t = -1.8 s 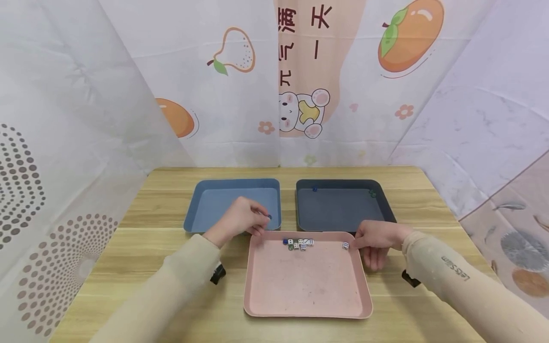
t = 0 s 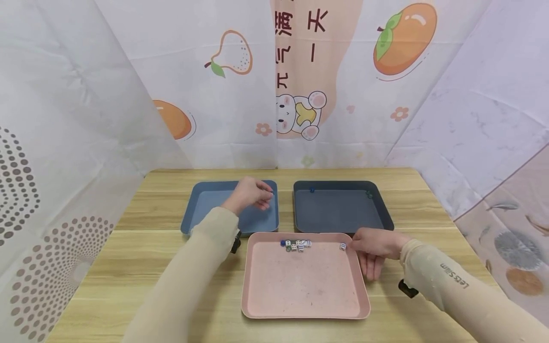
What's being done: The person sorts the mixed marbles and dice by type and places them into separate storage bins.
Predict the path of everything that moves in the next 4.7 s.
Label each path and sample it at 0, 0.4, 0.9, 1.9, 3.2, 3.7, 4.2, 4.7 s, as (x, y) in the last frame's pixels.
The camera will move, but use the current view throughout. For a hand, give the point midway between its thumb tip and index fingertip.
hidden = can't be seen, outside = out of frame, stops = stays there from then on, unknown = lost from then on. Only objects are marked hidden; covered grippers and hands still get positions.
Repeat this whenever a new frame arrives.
blue glass marble: (272, 194) (289, 191) (304, 192) hidden hidden hidden hidden hidden
left hand: (271, 195) (287, 194) (304, 195) (324, 201) (322, 209) (322, 209) (320, 201) (300, 209)

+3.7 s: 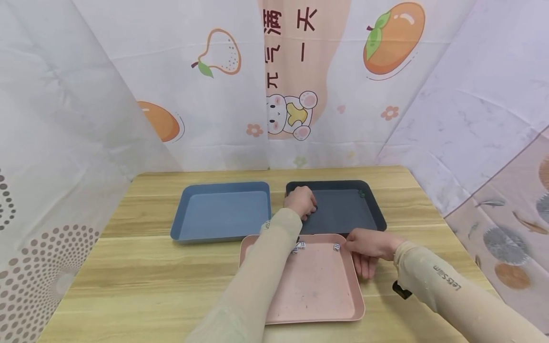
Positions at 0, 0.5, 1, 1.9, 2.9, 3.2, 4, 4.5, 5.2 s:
blue glass marble: (276, 245) (276, 245) (276, 245) (276, 245) hidden hidden (298, 220) (310, 200) (325, 194)
left hand: (315, 209) (313, 201) (293, 211) (278, 248) (272, 255) (272, 255) (297, 224) (310, 204) (324, 196)

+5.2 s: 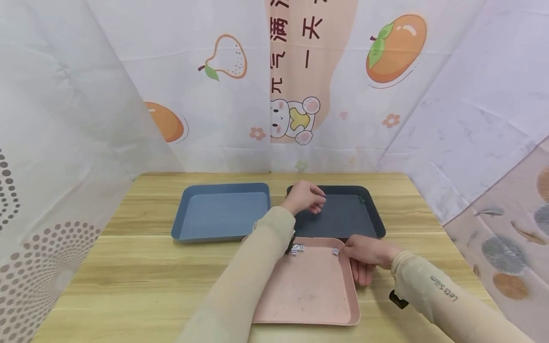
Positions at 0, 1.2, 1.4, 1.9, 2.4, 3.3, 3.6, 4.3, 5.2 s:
blue glass marble: (325, 198) hidden hidden hidden hidden (292, 197) stops
left hand: (324, 200) (321, 209) (322, 210) (321, 208) (318, 200) (286, 225) (284, 235) (280, 258) (277, 261)

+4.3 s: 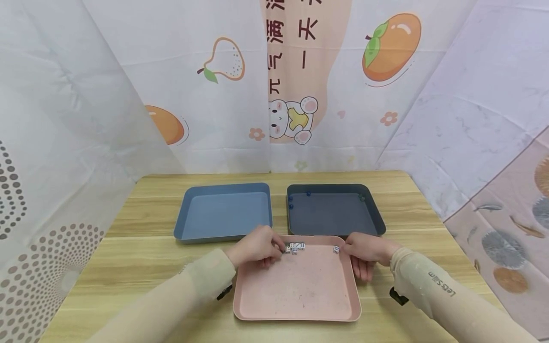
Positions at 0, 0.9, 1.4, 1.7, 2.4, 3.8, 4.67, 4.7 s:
green glass marble: (282, 252) (280, 253) (280, 253) (286, 246) (302, 229) (329, 201) hidden hidden
left hand: (281, 256) (279, 259) (279, 260) (282, 258) (301, 230) (328, 203) (324, 209) (324, 209)

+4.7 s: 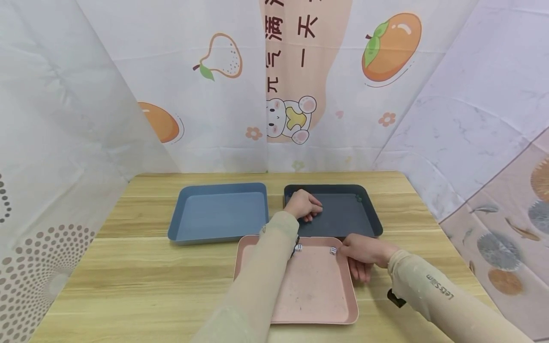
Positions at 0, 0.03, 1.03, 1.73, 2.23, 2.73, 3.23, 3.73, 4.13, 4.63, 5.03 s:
left hand: (322, 209) (321, 210) (320, 208) (307, 203) (269, 221) (243, 245) (244, 255) (270, 251) (278, 251) (277, 254) (278, 255)

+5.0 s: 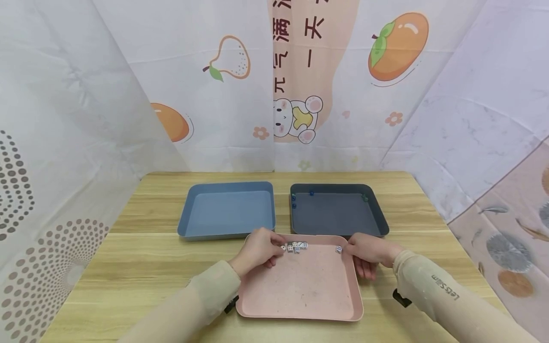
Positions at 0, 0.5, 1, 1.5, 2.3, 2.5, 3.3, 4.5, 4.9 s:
small white die: (284, 248) (283, 248) (279, 242) (266, 219) (258, 198) (258, 194) (256, 197) hidden hidden
left hand: (283, 252) (282, 254) (278, 247) (265, 223) (257, 201) stops

